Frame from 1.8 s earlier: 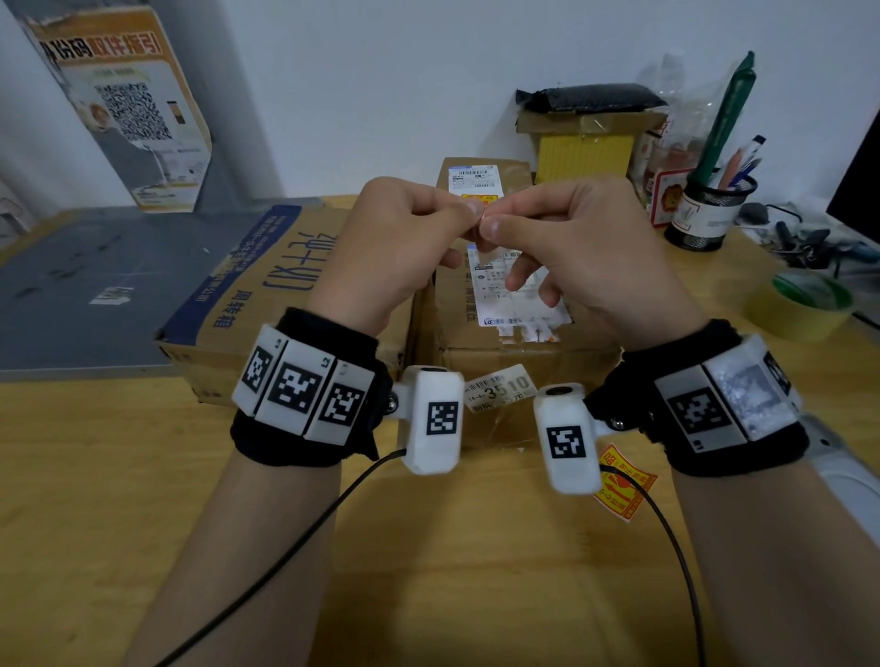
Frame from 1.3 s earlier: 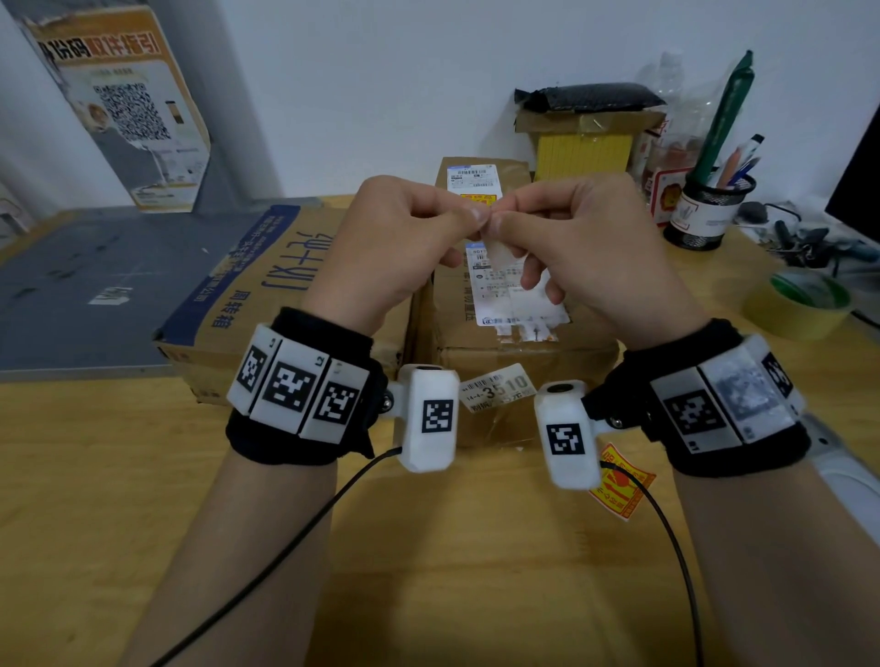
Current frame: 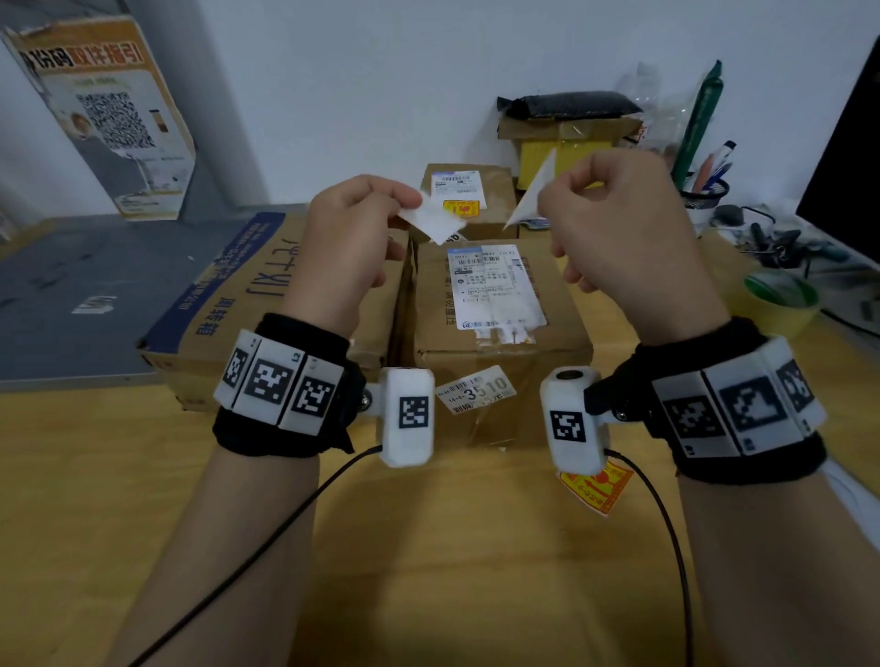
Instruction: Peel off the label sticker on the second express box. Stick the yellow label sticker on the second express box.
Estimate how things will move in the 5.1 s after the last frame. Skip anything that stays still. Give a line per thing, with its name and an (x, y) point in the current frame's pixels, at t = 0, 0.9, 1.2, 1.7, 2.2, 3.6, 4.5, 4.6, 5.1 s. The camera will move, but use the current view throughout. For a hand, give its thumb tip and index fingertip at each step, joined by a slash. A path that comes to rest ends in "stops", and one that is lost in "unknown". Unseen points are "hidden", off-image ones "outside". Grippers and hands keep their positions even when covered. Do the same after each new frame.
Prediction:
yellow and red fragile sticker: (433, 219) (501, 239) (519, 234) (499, 230) (497, 272) (486, 338) (509, 288) (507, 291) (502, 315)
white sticker backing paper: (533, 194) hidden hidden hidden (610, 422) stops
left hand: (386, 209)/(423, 202) (464, 200)/(496, 215) (512, 222)/(517, 196) (490, 209)/(492, 211) (480, 260)/(478, 247) (486, 332)/(475, 337) (502, 279)/(493, 288) (500, 279)/(493, 289) (487, 298)/(472, 310)
right hand: (552, 186)/(544, 204) (503, 256)/(522, 263) (521, 269)/(532, 261) (517, 220)/(528, 214) (521, 239)/(523, 262) (472, 323)/(499, 326) (523, 264)/(517, 258) (524, 271)/(520, 286) (514, 298)/(517, 310)

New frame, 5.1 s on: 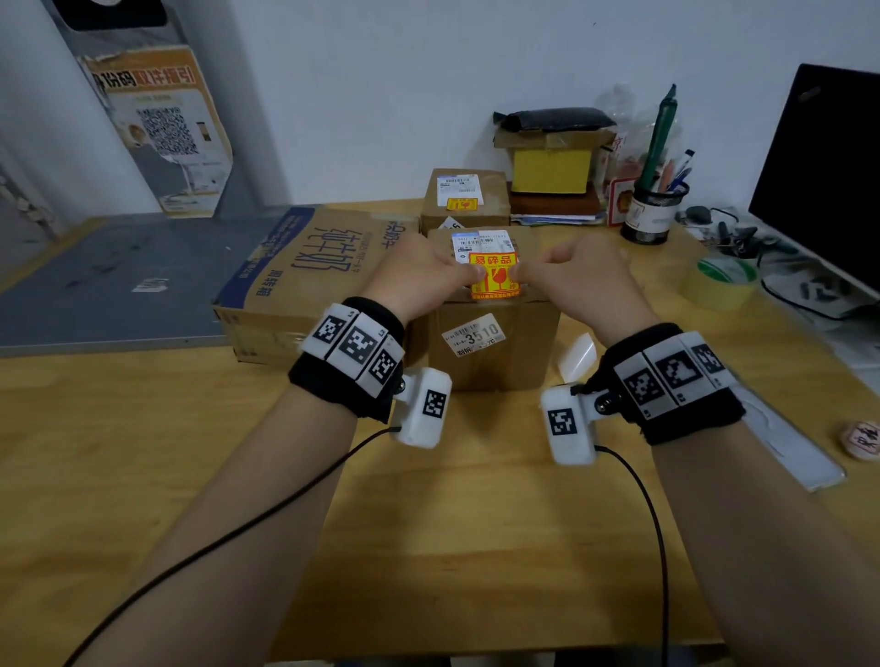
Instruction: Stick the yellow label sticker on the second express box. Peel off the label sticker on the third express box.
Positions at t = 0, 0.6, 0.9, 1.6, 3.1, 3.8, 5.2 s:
yellow and red fragile sticker: (494, 275) (491, 282) (493, 281) (475, 291) (490, 292) (517, 265) (582, 218)
small cardboard box labeled 3510: (492, 314) (492, 314) (492, 314) (492, 314) (486, 311) (508, 243) (573, 233)
yellow and red fragile sticker: (559, 398) (559, 398) (559, 398) (559, 398) (559, 398) (559, 398) (562, 429)
left hand: (483, 262)/(471, 275) (493, 283)/(472, 287) (492, 282)/(470, 282) (458, 274)/(462, 270) (458, 277)/(435, 242) (453, 259)/(449, 241) (519, 335)/(539, 334)
right hand: (502, 261)/(505, 269) (503, 276)/(524, 292) (502, 280)/(526, 293) (473, 270)/(485, 314) (515, 262)/(509, 293) (562, 235)/(560, 217) (543, 425)/(562, 404)

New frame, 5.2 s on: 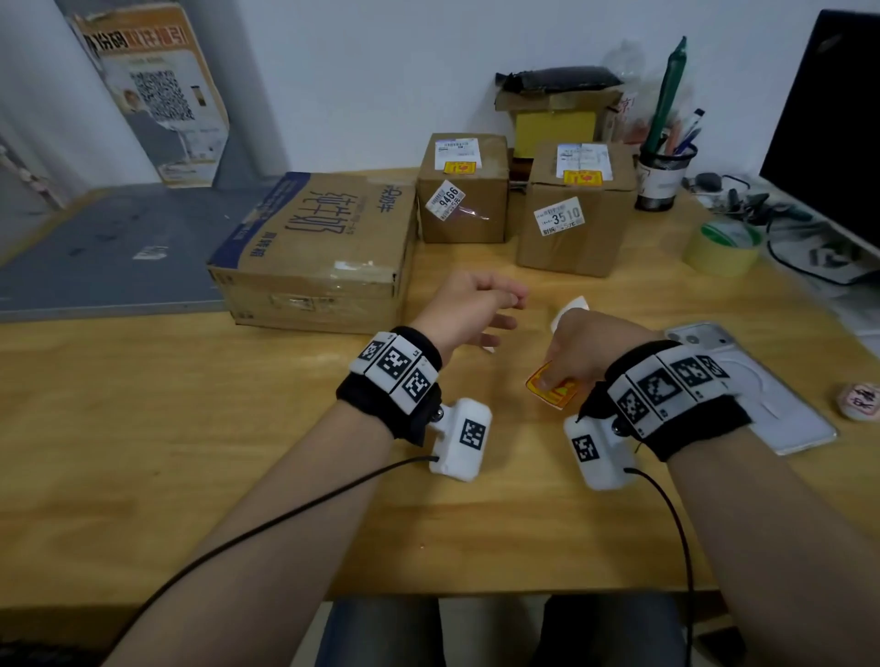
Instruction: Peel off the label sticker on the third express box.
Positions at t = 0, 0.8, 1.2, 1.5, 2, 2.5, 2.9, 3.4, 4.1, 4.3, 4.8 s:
yellow and red fragile sticker: (551, 388) (374, 256) (400, 308) (480, 289) (445, 199) (432, 170) (426, 171) (424, 176) (428, 177) (431, 177) (448, 179)
large cardboard milk carton with blue print: (322, 248) (331, 247) (351, 287) (426, 277) (451, 261) stops
left hand: (511, 296)/(531, 294) (288, 256)/(278, 229) (306, 263)/(305, 284) (385, 257)/(384, 274) (445, 178)/(452, 193) (441, 163)/(445, 164) (435, 164)/(436, 164) (435, 167)/(435, 168) (440, 168)/(445, 165) (444, 163)/(446, 160) (448, 159)/(453, 172)
right hand: (535, 387)/(556, 367) (376, 248)/(376, 253) (401, 288)/(398, 300) (480, 268)/(480, 288) (462, 182)/(456, 195) (465, 161)/(457, 176) (462, 169)/(454, 180) stops

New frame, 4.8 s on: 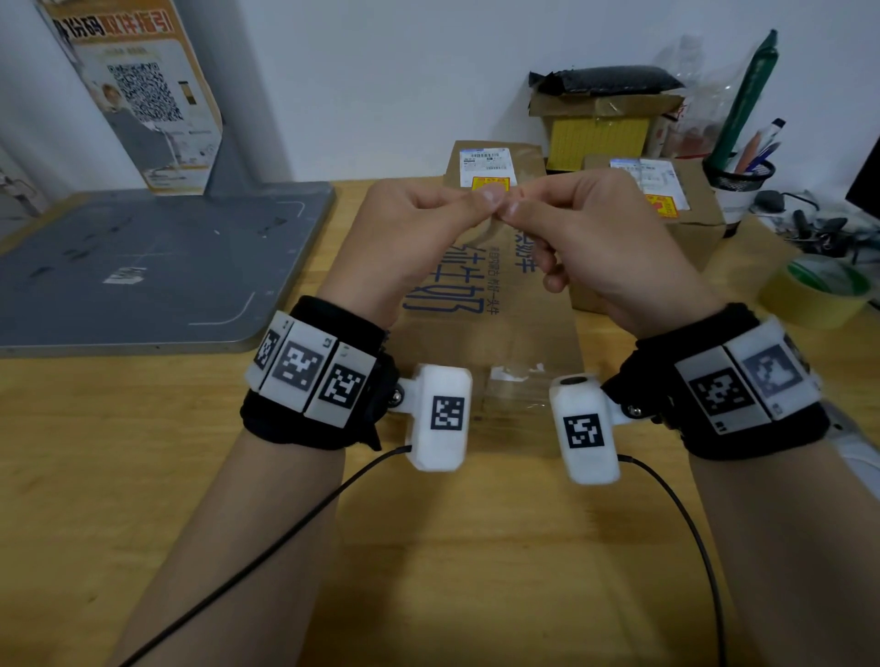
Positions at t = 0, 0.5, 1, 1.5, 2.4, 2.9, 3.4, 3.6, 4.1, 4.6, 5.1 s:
yellow and red fragile sticker: (491, 215) (485, 220) (476, 227) (488, 221) (489, 200) (506, 212) (498, 214) (490, 217) (475, 213) (467, 211) (490, 202)
white sticker backing paper: hidden hidden hidden hidden (494, 201) (510, 212) (504, 214) (497, 217) (488, 214) (487, 213) (504, 208)
left hand: (493, 187)/(498, 204) (482, 192)/(489, 211) (488, 191)/(494, 198) (489, 193)/(501, 213) (457, 179)/(478, 198) (479, 188)/(496, 201) (488, 191)/(495, 213) (477, 194)/(486, 218) (458, 193)/(475, 214) (449, 183)/(465, 210) (470, 175)/(493, 212)
right hand: (506, 201)/(496, 216) (505, 208)/(495, 228) (490, 190)/(492, 214) (498, 207)/(495, 225) (510, 211)/(511, 224) (497, 198)/(522, 233) (498, 202)/(513, 245) (491, 206)/(502, 245) (488, 211)/(503, 243) (486, 215)/(503, 249) (513, 188)/(518, 225)

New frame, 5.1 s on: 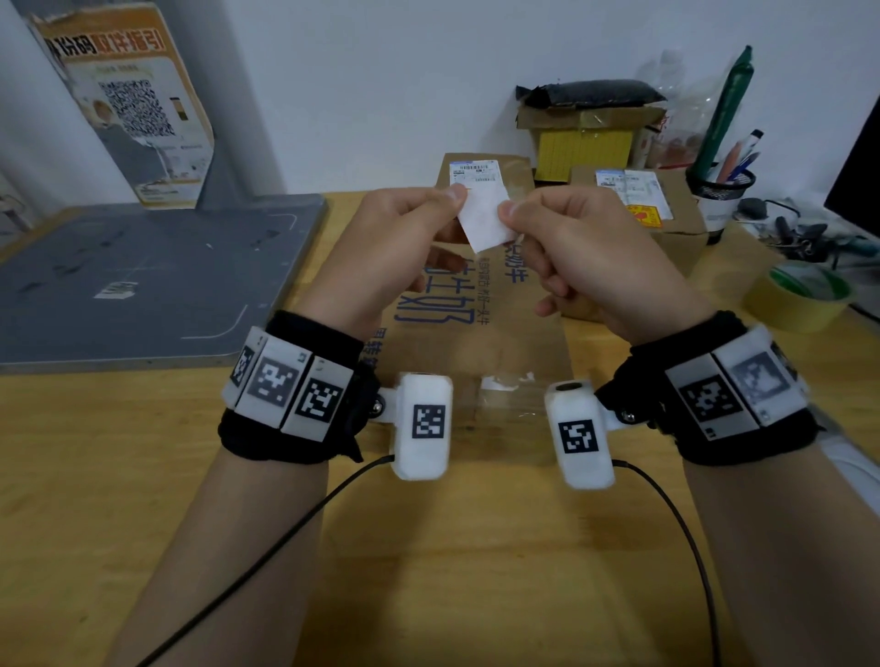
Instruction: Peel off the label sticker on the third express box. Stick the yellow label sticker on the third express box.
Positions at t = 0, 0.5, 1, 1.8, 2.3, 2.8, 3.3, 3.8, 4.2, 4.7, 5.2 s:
yellow and red fragile sticker: (477, 216) (484, 213) (467, 236) (448, 217) (443, 210) (438, 208) (380, 199) (447, 214) (493, 235) (516, 210) (507, 219)
white sticker backing paper: (491, 221) (497, 220) (478, 236) (477, 220) (480, 214) (484, 212) (539, 195) (579, 362) stops
left hand: (458, 189)/(481, 226) (462, 180)/(494, 212) (483, 206)/(491, 228) (448, 184)/(457, 203) (425, 180)/(450, 206) (411, 182)/(435, 205) (349, 172)/(368, 189) (433, 184)/(447, 200) (494, 207)/(490, 237) (489, 196)/(501, 239) (488, 184)/(508, 232)
right hand: (499, 202)/(505, 238) (502, 206)/(507, 233) (478, 218)/(493, 250) (484, 214)/(515, 244) (487, 209)/(513, 240) (493, 209)/(518, 236) (549, 187)/(565, 230) (537, 244)/(534, 252) (482, 241)/(490, 251) (506, 226)/(530, 229) (489, 239)/(505, 232)

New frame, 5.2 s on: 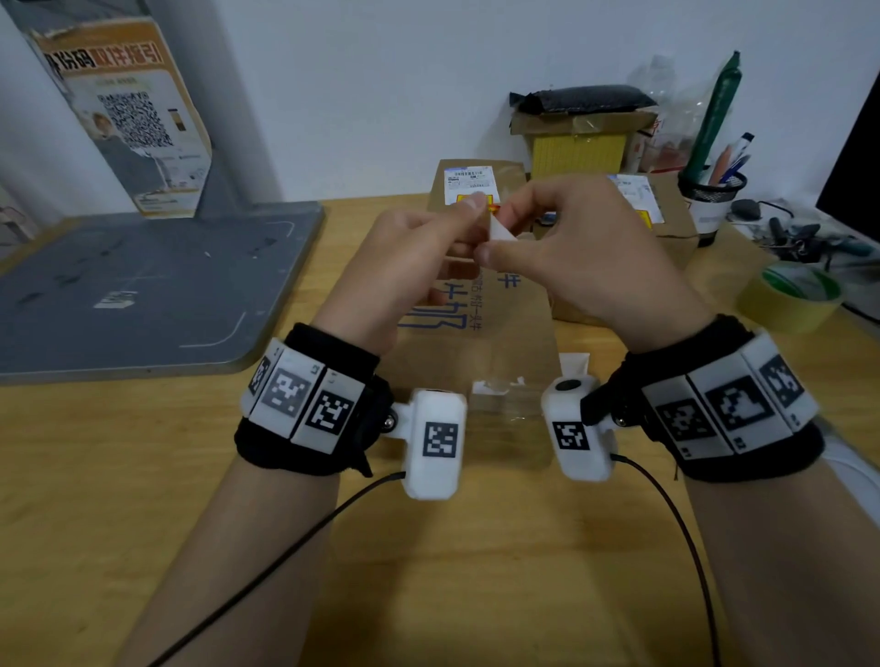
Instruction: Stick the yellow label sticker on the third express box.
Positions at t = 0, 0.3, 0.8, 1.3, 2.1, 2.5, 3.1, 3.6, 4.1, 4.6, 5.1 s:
yellow and red fragile sticker: (498, 227) (490, 229) (478, 246) (451, 344) (497, 360) (497, 364) (494, 369) (492, 374) (485, 379) stops
left hand: (478, 193)/(499, 239) (486, 222)/(495, 253) (460, 253)/(476, 252) (428, 344)/(421, 342) (478, 354)/(462, 369) (479, 362)/(462, 375) (483, 372)/(463, 385) (486, 370)/(455, 364) (431, 350)/(438, 343) (431, 353)/(442, 348) (433, 350)/(443, 351)
right hand: (480, 246)/(496, 239) (458, 267)/(479, 241) (503, 221)/(511, 234) (471, 308)/(484, 326) (506, 336)/(519, 350) (503, 342)/(517, 356) (487, 379)/(509, 367) (496, 393)/(504, 350) (497, 381)/(450, 379) (494, 366)/(458, 388) (513, 362)/(473, 396)

